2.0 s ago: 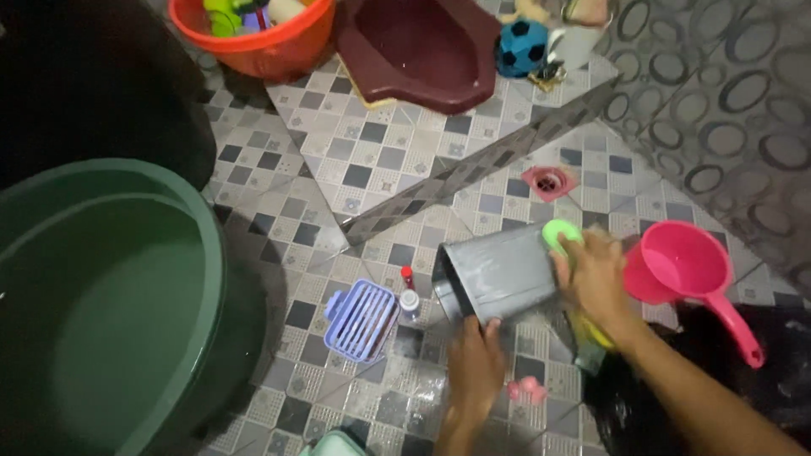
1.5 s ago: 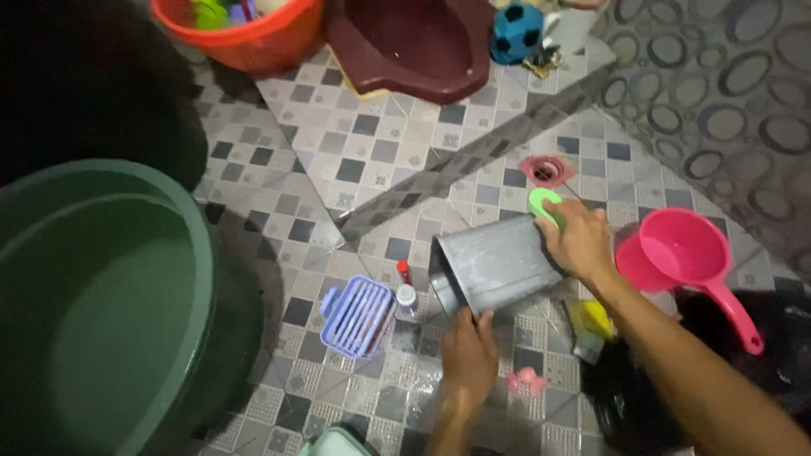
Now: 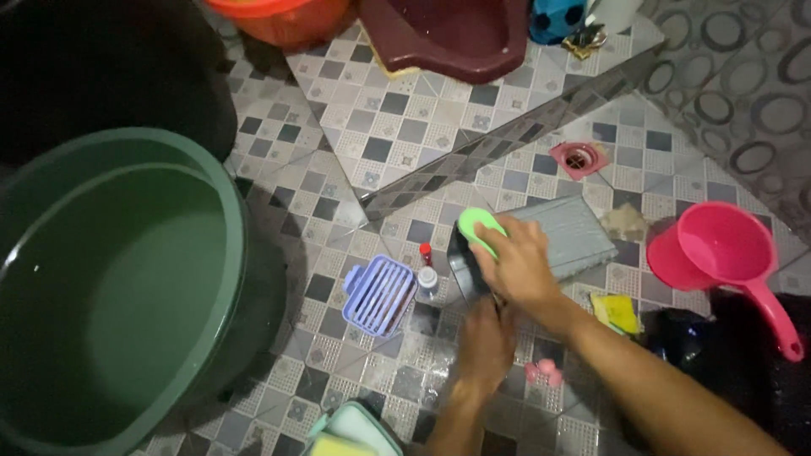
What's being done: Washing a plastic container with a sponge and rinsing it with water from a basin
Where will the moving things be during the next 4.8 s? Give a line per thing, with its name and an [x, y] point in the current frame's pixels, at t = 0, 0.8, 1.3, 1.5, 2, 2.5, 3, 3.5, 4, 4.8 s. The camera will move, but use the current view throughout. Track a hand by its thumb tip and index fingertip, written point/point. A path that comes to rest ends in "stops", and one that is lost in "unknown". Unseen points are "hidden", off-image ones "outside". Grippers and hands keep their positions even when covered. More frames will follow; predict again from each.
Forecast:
gray plastic bin: [537, 247] [530, 248] [521, 253] [523, 251] [531, 242] [519, 250] [524, 254] [540, 241] [524, 263] [537, 261]
green scrub brush: [484, 233] [514, 265] [546, 268] [579, 250] [508, 270] [519, 217] [597, 221] [674, 221] [620, 234] [568, 210]
left hand: [507, 307]/[502, 308] [503, 310]/[496, 310] [505, 306]/[495, 306] [507, 313]/[499, 306] [507, 305]/[496, 304] [502, 315]/[495, 311] [504, 304]/[494, 307] [482, 300]/[490, 298] [477, 327]/[485, 326] [546, 309]/[484, 237]
right hand: [479, 257]/[480, 234] [513, 280]/[517, 257] [560, 289]/[552, 267] [589, 264]/[575, 245] [530, 267]/[516, 251] [518, 245]/[521, 226] [587, 239]/[592, 219] [694, 209]/[673, 193] [607, 249]/[617, 223] [559, 246]/[558, 225]

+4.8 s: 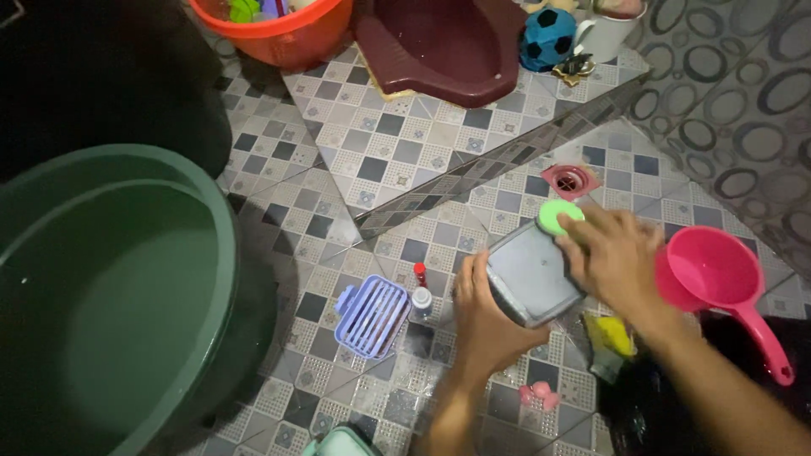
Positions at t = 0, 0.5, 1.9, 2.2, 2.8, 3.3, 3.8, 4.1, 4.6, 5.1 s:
gray plastic bin: [535, 271] [553, 253] [561, 266] [540, 274] [545, 272] [548, 270] [549, 270] [543, 272] stops
green scrub brush: [564, 220] [502, 251] [511, 244] [574, 219] [578, 273] [604, 278] [547, 314] [610, 260] [552, 213] [543, 218]
right hand: [556, 256]/[555, 235] [499, 281]/[500, 257] [522, 259]/[526, 233] [568, 247]/[569, 223] [583, 307]/[572, 280] [596, 317]/[586, 290] [568, 335]/[554, 308] [603, 290]/[601, 268] [552, 235]/[549, 212] [540, 251]/[535, 227]

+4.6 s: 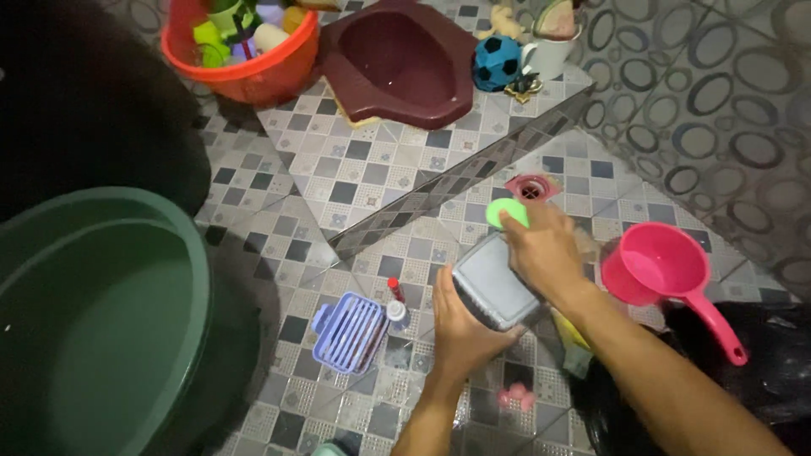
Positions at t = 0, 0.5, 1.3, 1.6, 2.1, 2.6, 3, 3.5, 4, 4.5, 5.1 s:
gray plastic bin: [501, 279] [505, 278] [503, 275] [510, 277] [511, 277] [504, 279] [516, 271] [512, 272] [514, 272] [520, 280] [518, 272]
green scrub brush: [511, 217] [504, 222] [503, 232] [533, 258] [518, 229] [493, 240] [577, 243] [549, 225] [563, 226] [561, 240] [601, 263]
left hand: [519, 323]/[447, 260] [525, 325]/[452, 259] [518, 321]/[447, 262] [524, 323]/[448, 260] [526, 327]/[449, 261] [524, 326]/[447, 260] [526, 326]/[449, 261] [523, 325]/[446, 263] [521, 328]/[443, 263] [460, 295]/[454, 288] [493, 314]/[471, 306]
right hand: [513, 238]/[508, 216] [504, 253]/[497, 231] [509, 263]/[501, 238] [534, 287]/[521, 264] [516, 262]/[505, 242] [508, 269]/[495, 246] [569, 268]/[566, 246] [552, 248]/[548, 225] [562, 236]/[562, 222] [565, 233]/[552, 233] [620, 256]/[594, 238]

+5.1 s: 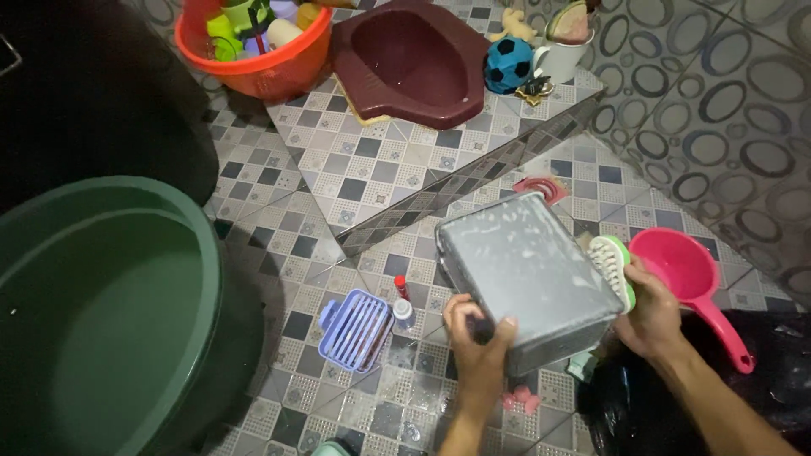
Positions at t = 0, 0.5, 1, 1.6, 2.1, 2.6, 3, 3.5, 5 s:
gray plastic bin: [528, 279] [535, 294] [526, 292] [505, 285] [488, 272] [487, 273] [512, 271] [546, 256] [525, 256]
green scrub brush: [611, 272] [599, 262] [569, 236] [498, 237] [512, 270] [508, 255] [550, 242] [590, 218] [590, 253]
left hand: [504, 320]/[481, 310] [494, 320]/[413, 279] [482, 304]/[467, 295] [495, 311]/[483, 314] [511, 314]/[498, 316] [523, 313]/[514, 319] [554, 322]/[543, 327] [544, 326]/[537, 319] [534, 318]/[532, 302]
right hand: [631, 266]/[604, 247] [617, 259]/[592, 240] [579, 238]/[566, 220] [489, 248]/[504, 234] [504, 264]/[518, 250] [504, 272]/[507, 242] [537, 257]/[548, 227] [587, 248]/[582, 206] [593, 276]/[581, 247]

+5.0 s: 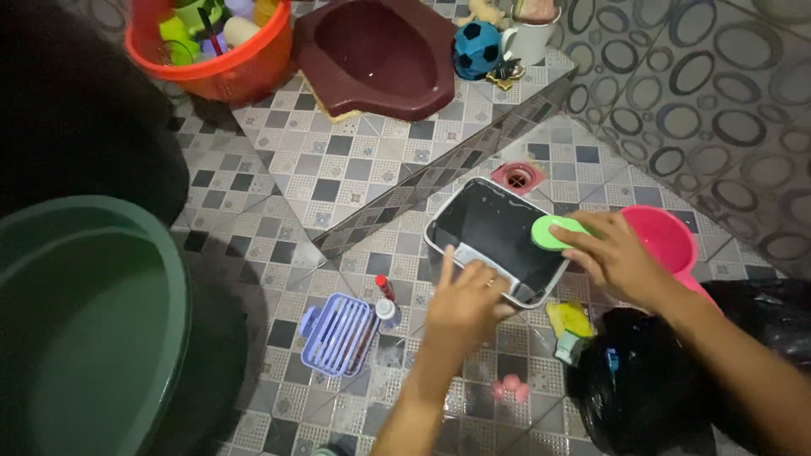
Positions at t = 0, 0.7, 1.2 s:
green scrub brush: [561, 234] [543, 273] [548, 261]
left hand: [510, 304]/[506, 288] [513, 308]/[512, 308] [506, 307]/[510, 307]
right hand: [566, 257]/[552, 229] [554, 292]/[544, 269] [557, 295]/[541, 265]

